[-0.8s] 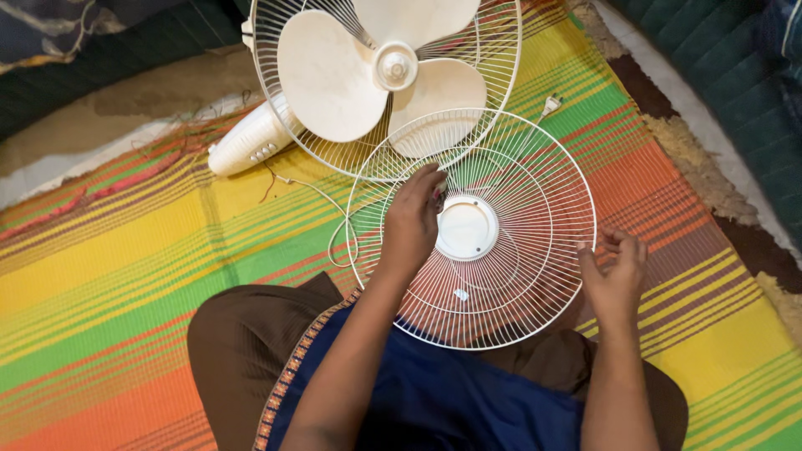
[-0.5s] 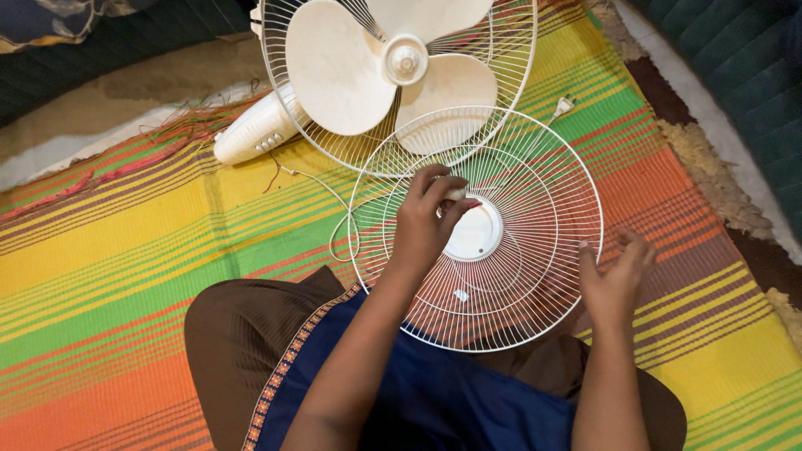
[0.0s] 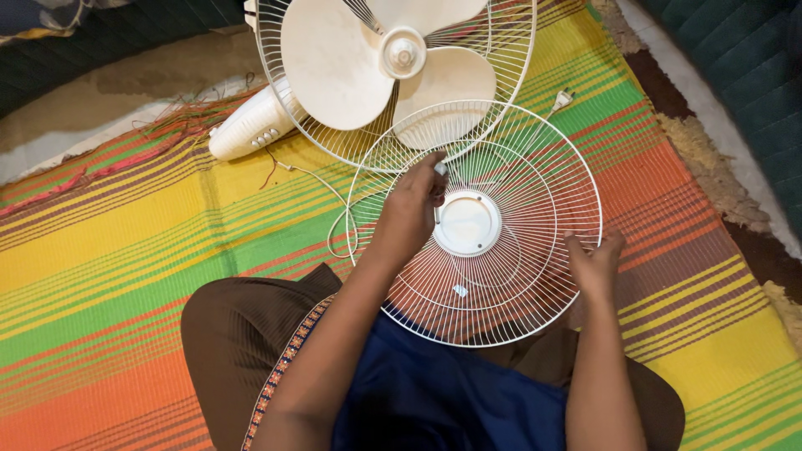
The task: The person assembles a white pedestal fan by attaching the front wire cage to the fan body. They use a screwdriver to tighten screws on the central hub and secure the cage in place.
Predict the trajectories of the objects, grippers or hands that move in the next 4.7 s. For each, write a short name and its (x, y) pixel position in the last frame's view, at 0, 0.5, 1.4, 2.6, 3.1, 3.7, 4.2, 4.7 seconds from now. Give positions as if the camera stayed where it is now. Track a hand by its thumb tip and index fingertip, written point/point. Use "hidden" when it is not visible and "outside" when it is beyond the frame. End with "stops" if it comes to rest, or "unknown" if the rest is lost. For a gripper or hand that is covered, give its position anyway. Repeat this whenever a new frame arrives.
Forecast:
small screwdriver with white-capped handle: (439, 183) (435, 168) hidden (443, 187) (443, 183) (442, 186) (446, 202) (476, 176)
left hand: (439, 191)/(442, 158) (452, 170)/(434, 156) (453, 174)/(438, 167) (452, 195)/(439, 174) (445, 193)/(443, 169) (451, 193)/(444, 177) (440, 212)/(458, 200) (465, 183)/(468, 169)
right hand: (569, 232)/(612, 227) (562, 241)/(614, 229) (551, 241)/(612, 227) stops

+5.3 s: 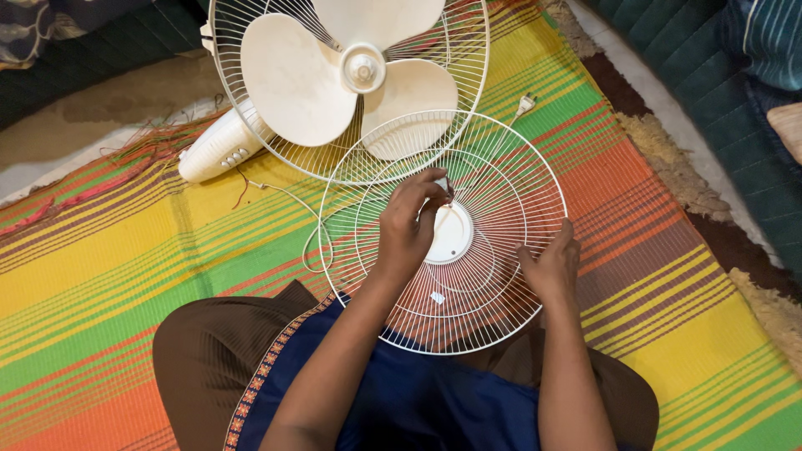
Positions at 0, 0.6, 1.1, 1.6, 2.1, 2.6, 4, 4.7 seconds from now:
left hand: (440, 200)/(439, 193) (437, 201)/(440, 195) (440, 192)/(441, 184) (456, 182)/(443, 164) (432, 182)/(451, 153) (451, 182)/(446, 176) (474, 187)/(457, 171) (471, 202)/(468, 180)

